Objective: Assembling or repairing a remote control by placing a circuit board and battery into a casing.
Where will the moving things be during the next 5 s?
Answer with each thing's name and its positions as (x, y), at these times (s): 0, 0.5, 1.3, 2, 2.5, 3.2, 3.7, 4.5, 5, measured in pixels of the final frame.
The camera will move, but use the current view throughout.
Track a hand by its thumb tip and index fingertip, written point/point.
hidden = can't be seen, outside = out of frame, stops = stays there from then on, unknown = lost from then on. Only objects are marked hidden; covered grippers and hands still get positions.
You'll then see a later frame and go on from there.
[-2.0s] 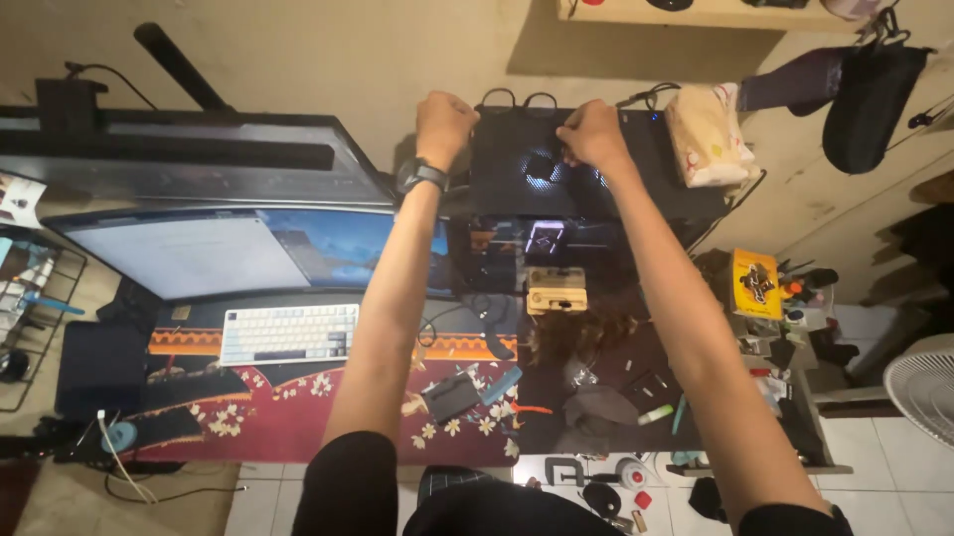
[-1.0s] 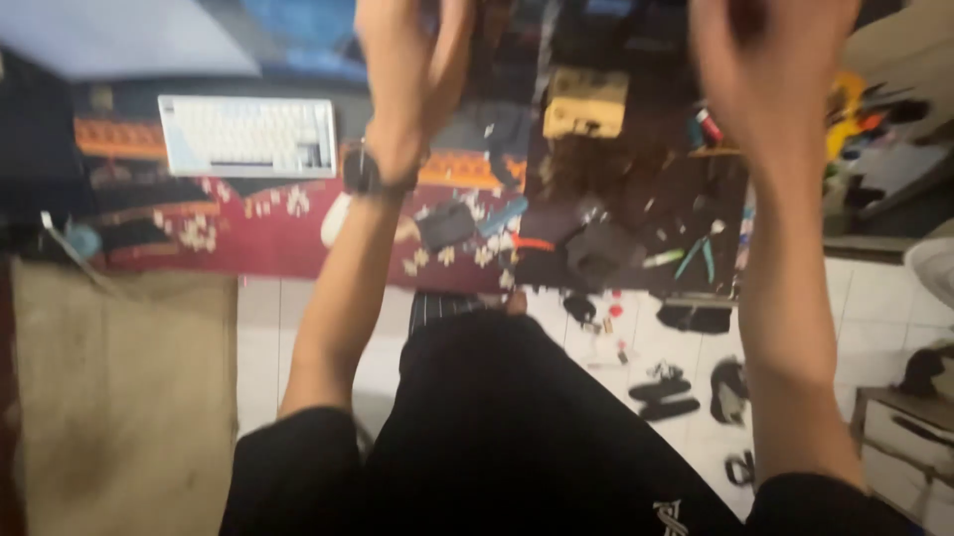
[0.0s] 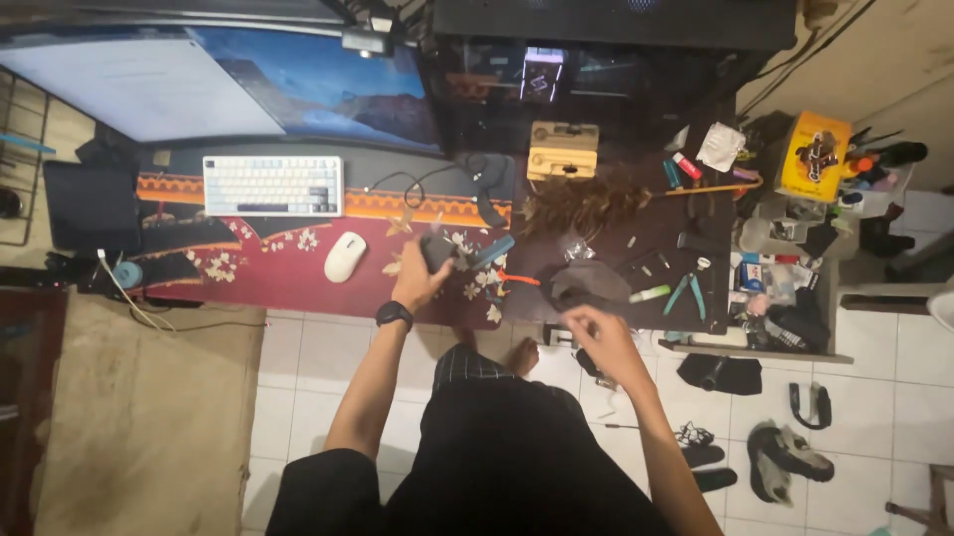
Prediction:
flat black case with silver edge: (438, 252) (467, 260) (507, 196) (606, 124) (705, 2) (660, 27) (658, 37) outside outside
left hand: (453, 265)/(422, 233) (466, 242)/(454, 220) (502, 202)/(496, 178) (561, 169)/(562, 132) (511, 204)/(524, 194) (477, 212)/(490, 204) (477, 209)/(491, 203) (463, 196)/(478, 190) outside
right hand: (570, 326)/(568, 318) (488, 272)/(494, 255) (544, 213)/(548, 197) (618, 155)/(648, 128) (719, 58)/(729, 35) (688, 86)/(708, 56) (721, 60)/(735, 29) outside outside

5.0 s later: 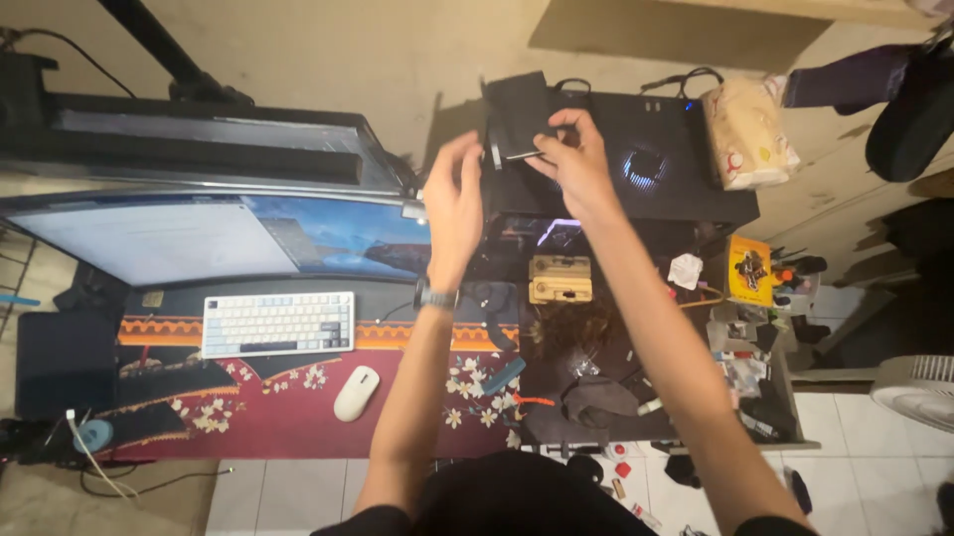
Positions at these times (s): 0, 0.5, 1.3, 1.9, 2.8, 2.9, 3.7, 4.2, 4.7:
flat black case with silver edge: (519, 116) (515, 126) hidden hidden hidden hidden (593, 154) hidden hidden
left hand: (472, 155)/(474, 139) (491, 134)/(479, 113) (478, 296)/(475, 281) (510, 360)/(509, 337) (527, 380)/(519, 361) (547, 374)/(542, 360) (627, 298)/(629, 291) (588, 340)/(589, 336) (556, 391)/(553, 390)
right hand: (538, 141)/(551, 121) (528, 152)/(547, 127) (654, 351)/(644, 341) (633, 450)/(633, 451) (688, 470)/(681, 469) (681, 460)/(673, 454) (787, 256)/(788, 246) (791, 247)/(789, 241) (631, 337)/(630, 335)

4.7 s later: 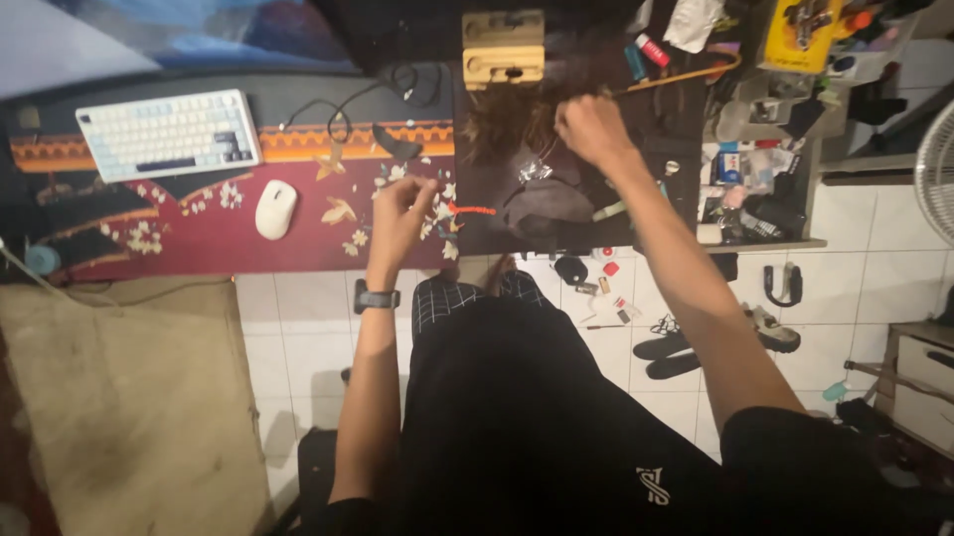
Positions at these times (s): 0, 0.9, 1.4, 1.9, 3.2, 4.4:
thin orange tool: (471, 210) (538, 216) (743, 220) hidden hidden hidden
small white and green tube: (610, 211) (610, 211) (610, 211) (610, 211) (503, 216) (455, 164)
grey cloth: (546, 210) (546, 210) (546, 210) (546, 210) (572, 200) (499, 194)
left hand: (435, 185)/(438, 185) (545, 218)/(545, 204) (530, 247)/(528, 208) (535, 258)/(531, 216) (509, 217)/(515, 206) (411, 210)/(403, 162)
right hand: (558, 125)/(558, 123) (580, 223)/(580, 217) (762, 238)/(761, 238) unknown

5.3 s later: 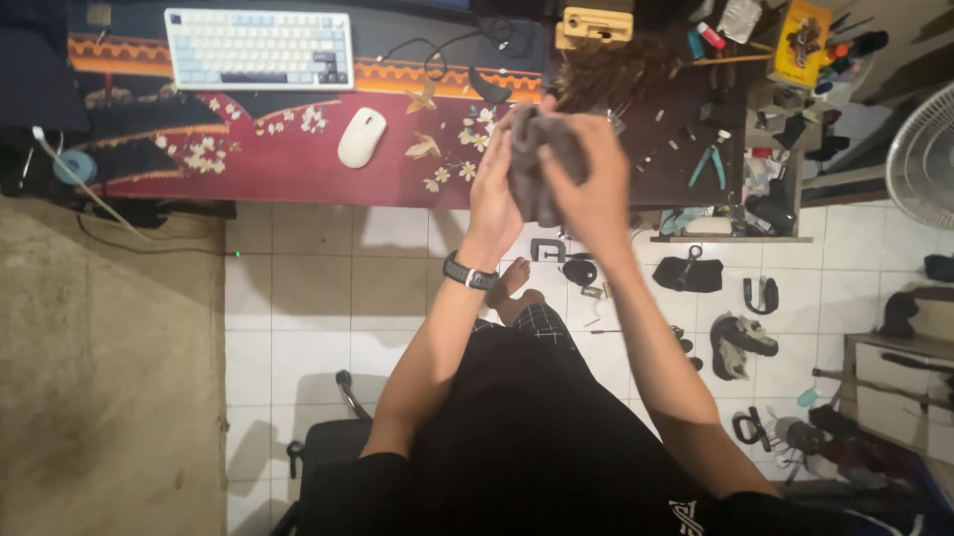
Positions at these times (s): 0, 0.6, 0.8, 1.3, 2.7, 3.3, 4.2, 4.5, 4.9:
small white and green tube: (520, 133) (515, 150) hidden hidden hidden (459, 242) (453, 196) (506, 193) (586, 219)
grey cloth: (543, 164) (568, 158) (533, 161) (616, 223) (524, 183) (477, 231) (531, 148) stops
left hand: (510, 137)/(528, 105) (498, 109)/(542, 83) (507, 101)/(553, 73) (628, 151)/(615, 123) (510, 133)/(560, 119) (456, 186)/(494, 171) (438, 166)/(464, 192) (506, 177)/(510, 181) (575, 215)/(573, 210)
right hand: (544, 156)/(554, 124) (560, 165)/(573, 117) (524, 182)/(539, 117) (615, 220)/(617, 188) (510, 209)/(535, 147) (481, 247)/(489, 197) (546, 136)/(553, 125) (531, 171)/(529, 163) (636, 212)/(632, 205)

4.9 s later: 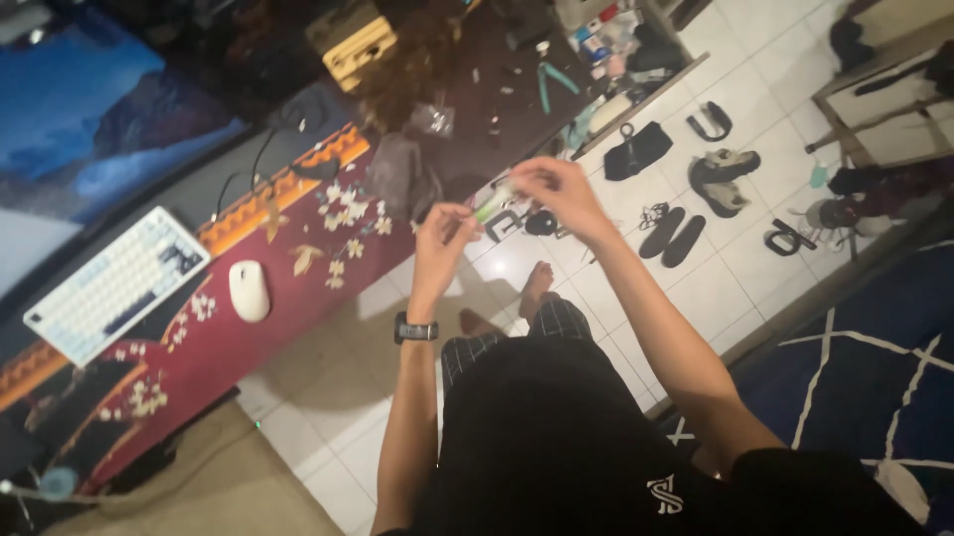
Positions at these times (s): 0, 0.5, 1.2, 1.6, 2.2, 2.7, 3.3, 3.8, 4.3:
small white and green tube: (493, 201) (699, 49) outside hidden hidden hidden hidden hidden hidden
grey cloth: (402, 174) (402, 174) (402, 174) (402, 174) (402, 174) (402, 174) (402, 174) (402, 174) (432, 148)
black remote-like device: (530, 21) (530, 21) (530, 21) (530, 21) (530, 21) (530, 21) (555, 44) (447, 204) (398, 214)
left hand: (472, 219)/(468, 215) (519, 176)/(522, 174) (572, 153)/(543, 114) (580, 148)/(553, 104) (591, 124)/(563, 82) (588, 140)/(558, 93) (568, 127)/(556, 114) (439, 199)/(446, 183) (373, 217)/(384, 198)
right hand: (520, 183)/(514, 176) (719, 71)/(710, 67) outside outside outside outside (586, 35)/(580, 56) (491, 168)/(486, 167) (434, 153)/(433, 100)

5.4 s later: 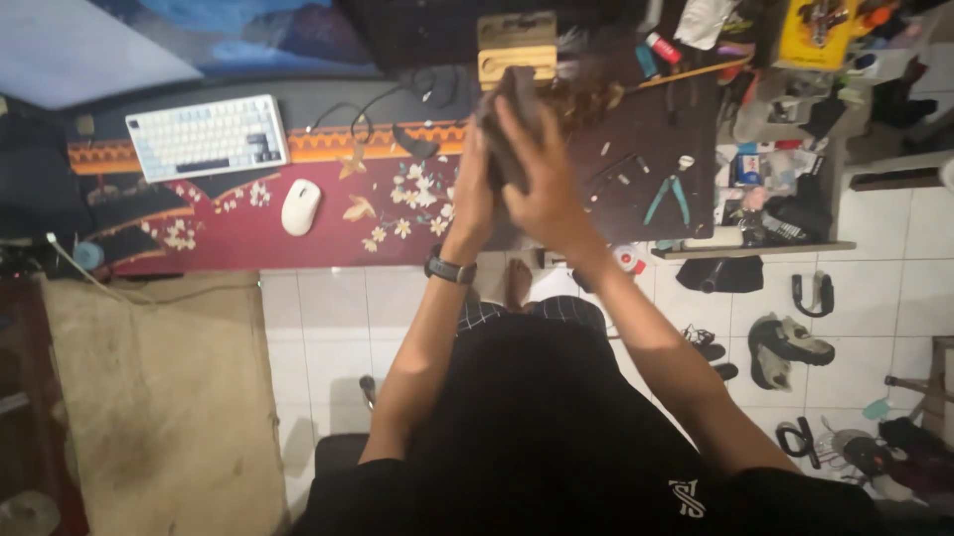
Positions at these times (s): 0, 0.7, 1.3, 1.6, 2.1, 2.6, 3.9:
grey cloth: (513, 127) (556, 108) (514, 103) (570, 43) (514, 67) (478, 59) (511, 206)
black remote-like device: (489, 149) (507, 36) (462, 11) (477, 19) outside (397, 75) (440, 165)
left hand: (474, 131)/(489, 101) (483, 44)/(510, 11) outside (435, 10)/outside outside (329, 57)/(365, 12) (406, 130)/(467, 141)
right hand: (523, 183)/(508, 110) (565, 161)/(561, 66) (524, 155)/(500, 75) (556, 98)/outside (507, 93)/(498, 2) (459, 123)/(436, 52) (517, 194)/(509, 173)

